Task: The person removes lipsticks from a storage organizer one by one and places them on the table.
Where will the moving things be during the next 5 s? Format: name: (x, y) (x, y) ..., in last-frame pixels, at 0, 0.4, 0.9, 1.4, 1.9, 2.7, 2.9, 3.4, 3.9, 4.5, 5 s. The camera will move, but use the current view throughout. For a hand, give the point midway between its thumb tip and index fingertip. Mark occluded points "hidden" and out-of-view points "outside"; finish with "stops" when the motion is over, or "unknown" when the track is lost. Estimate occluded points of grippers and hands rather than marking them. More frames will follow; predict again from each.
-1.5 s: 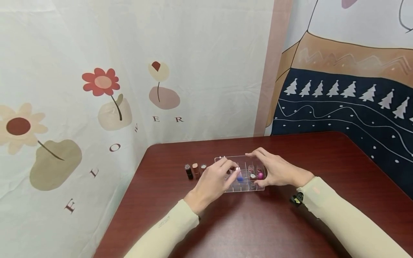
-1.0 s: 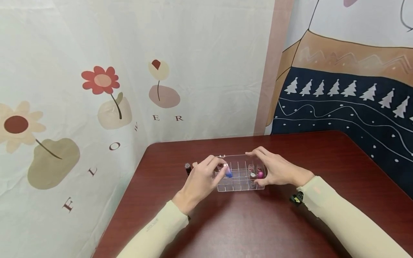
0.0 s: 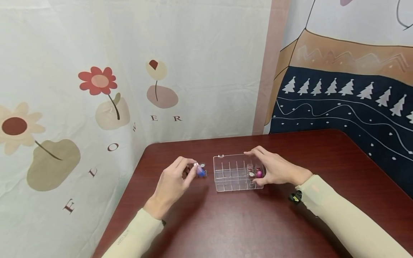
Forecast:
pink and blue lipstick: (200, 171) (191, 171) (183, 172) (179, 171) stops
left hand: (190, 167) (181, 168) (174, 168) (171, 166) (172, 167) (172, 166) (172, 166) (171, 162) (180, 159) (202, 160) (219, 159)

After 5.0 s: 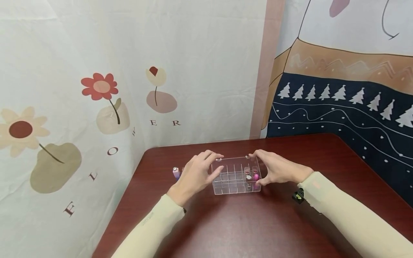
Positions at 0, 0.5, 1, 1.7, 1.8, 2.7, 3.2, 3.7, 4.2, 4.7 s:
clear rose-gold lipstick: (247, 171) (247, 171) (247, 171) (247, 171) (247, 171) (247, 170) (246, 169) (245, 169) (243, 167) (236, 166)
left hand: (217, 162) (229, 163) (235, 164) (242, 169) (243, 170) (243, 172) (244, 171) (242, 168) (238, 164) (231, 163)

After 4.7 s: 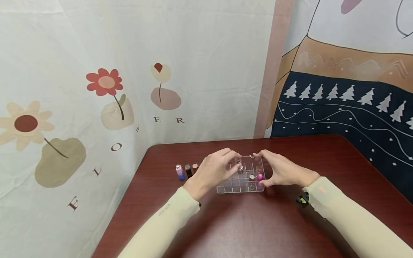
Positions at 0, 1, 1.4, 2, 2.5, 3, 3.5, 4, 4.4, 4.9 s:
clear rose-gold lipstick: (239, 166) (221, 165) (212, 167) (206, 173) (205, 178) stops
left hand: (235, 162) (216, 161) (207, 163) (199, 169) (199, 174) (198, 174) (199, 173) (200, 170) (208, 168) (220, 168)

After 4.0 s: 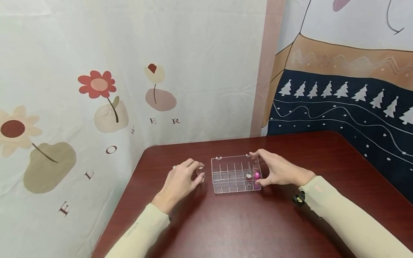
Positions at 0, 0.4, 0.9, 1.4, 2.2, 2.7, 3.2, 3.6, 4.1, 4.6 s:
left hand: (196, 171) (205, 169) (217, 168) (231, 170) (249, 168) (251, 168) (251, 169) (251, 169) (249, 168) (245, 166)

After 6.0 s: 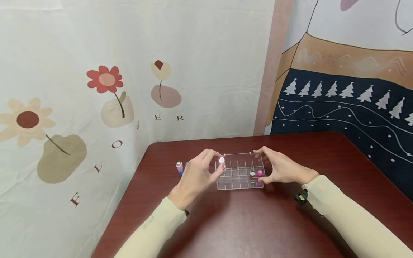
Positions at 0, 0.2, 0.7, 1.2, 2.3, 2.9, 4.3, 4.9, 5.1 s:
clear rose-gold lipstick: (221, 162) (216, 162) (204, 165) (195, 168) (196, 174) (196, 174) hidden (196, 173) (196, 173)
left hand: (215, 162) (210, 162) (196, 161) (187, 163) (188, 172) (187, 171) (212, 165) (233, 170) (238, 173)

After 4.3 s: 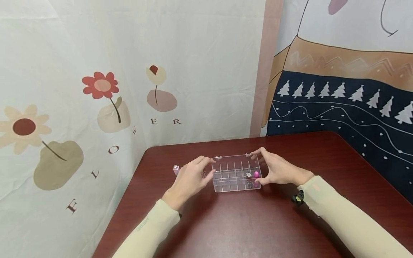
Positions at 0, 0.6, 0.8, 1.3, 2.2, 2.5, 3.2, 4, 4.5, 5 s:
silver-topped dark lipstick: (248, 178) (248, 178) (248, 178) (248, 178) (248, 177) (249, 175) (245, 173) (231, 169) (221, 172) (211, 177)
left hand: (208, 168) (229, 172) (235, 175) (244, 177) (246, 176) (245, 173) (240, 169) (226, 166) (213, 168) (199, 170)

